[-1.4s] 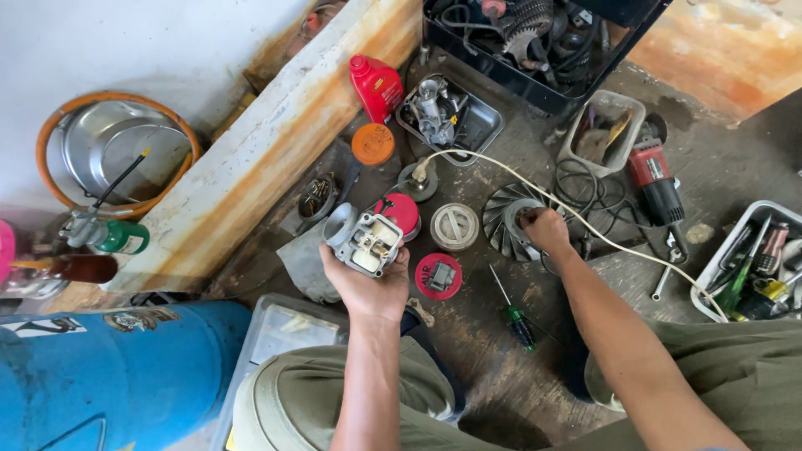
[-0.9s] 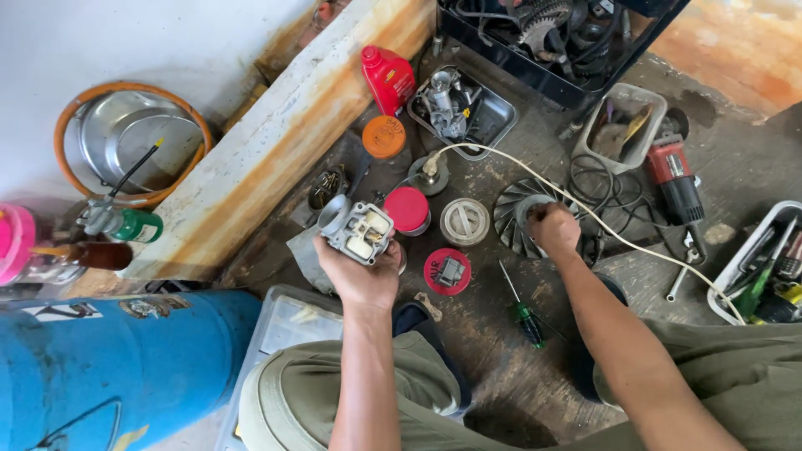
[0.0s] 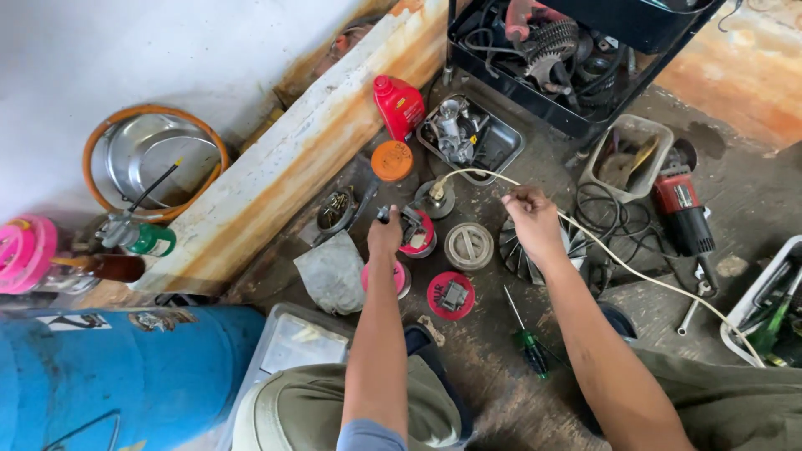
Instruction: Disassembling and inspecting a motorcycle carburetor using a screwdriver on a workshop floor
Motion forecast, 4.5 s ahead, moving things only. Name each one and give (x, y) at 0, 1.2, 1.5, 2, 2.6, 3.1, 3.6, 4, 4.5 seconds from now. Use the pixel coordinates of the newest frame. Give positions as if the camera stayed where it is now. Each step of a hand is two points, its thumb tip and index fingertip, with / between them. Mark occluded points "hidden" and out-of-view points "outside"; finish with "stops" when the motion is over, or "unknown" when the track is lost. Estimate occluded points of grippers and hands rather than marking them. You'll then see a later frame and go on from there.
round metal cup of brass jets: (335, 208) (335, 208) (335, 208) (335, 208) (342, 215) (353, 216) (364, 216) (363, 215) (371, 216)
left hand: (396, 208)/(386, 224) (417, 214)/(397, 214) (431, 215)/(401, 210) (427, 187)/(409, 193) (335, 232)/(323, 257) (351, 239)/(332, 239) (357, 235)/(341, 235) (363, 237)/(344, 240) (364, 236)/(344, 239)
right hand: (507, 203)/(508, 204) (501, 199)/(498, 201) (506, 197)/(499, 203) (516, 188)/(520, 192) (430, 196)/(437, 182) (427, 197)/(435, 182) (441, 201)/(449, 186) (455, 196)/(464, 182) (462, 196)/(472, 182)

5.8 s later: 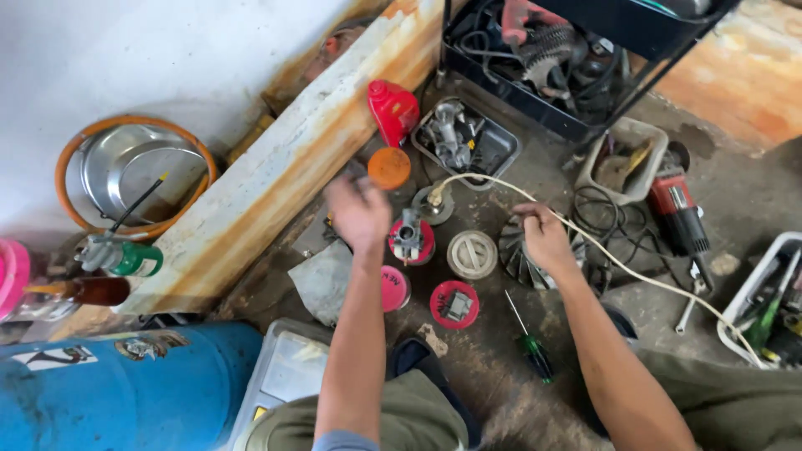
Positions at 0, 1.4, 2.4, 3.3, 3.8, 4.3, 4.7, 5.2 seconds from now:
round beige jar lid: (472, 254) (486, 253) (491, 251) (489, 254) (488, 258) (483, 247) (464, 233) (459, 235)
left hand: (362, 182)/(356, 177) (504, 269)/(461, 232) (510, 270)/(469, 233) (512, 271)/(468, 241) (489, 288)/(482, 236) (486, 278)/(471, 226) (466, 257)/(451, 202) (464, 260)/(450, 203)
right hand: (532, 219)/(517, 211) (483, 287)/(500, 244) (481, 283)/(501, 243) (480, 286)/(502, 247) (481, 285)/(502, 247) (490, 286)/(503, 245) (532, 240)/(521, 229) (493, 238)/(478, 233)

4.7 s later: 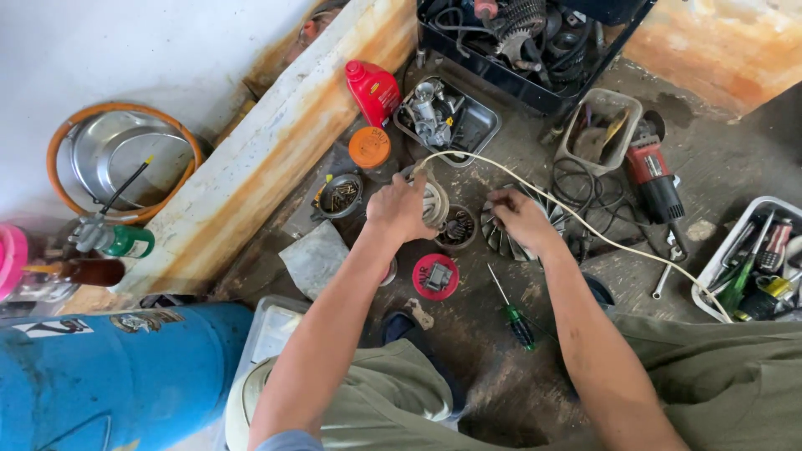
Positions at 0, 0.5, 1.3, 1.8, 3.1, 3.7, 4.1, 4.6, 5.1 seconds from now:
round beige jar lid: (427, 204) (422, 206) (451, 222) (462, 226) (460, 229) (460, 231) (460, 230) (459, 230) (453, 231)
left hand: (432, 229)/(416, 176) (430, 232)/(416, 176) (458, 251)/(439, 198) (466, 254)/(450, 204) (474, 248)/(448, 212) (465, 255)/(457, 211) (463, 254)/(453, 214) (466, 252)/(455, 211) (507, 209)/(487, 195)
right hand: (499, 210)/(490, 199) (457, 209)/(444, 205) (486, 236)/(477, 200) (457, 260)/(470, 215) (458, 265)/(471, 220) (459, 261)/(473, 219) (467, 256)/(476, 217) (463, 256)/(474, 217) (511, 245)/(516, 243)

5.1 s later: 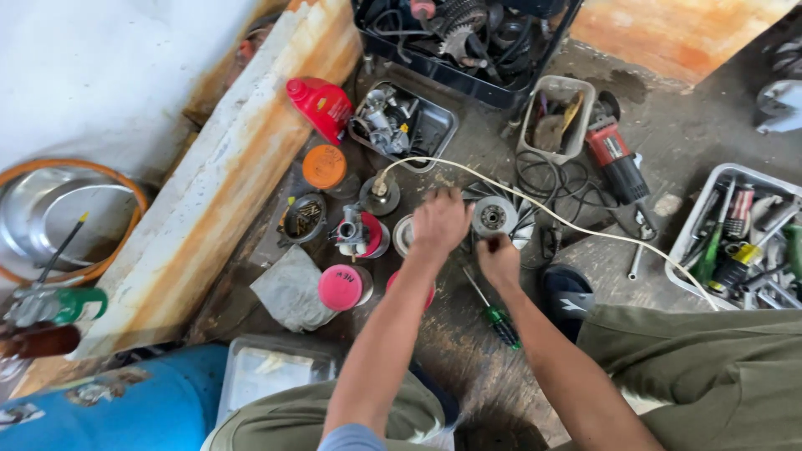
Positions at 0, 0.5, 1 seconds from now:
left hand: (472, 210)/(450, 199) (490, 217)/(457, 211) (490, 215)/(448, 215)
right hand: (483, 244)/(489, 241) (492, 249)/(535, 239) (501, 236)/(536, 242)

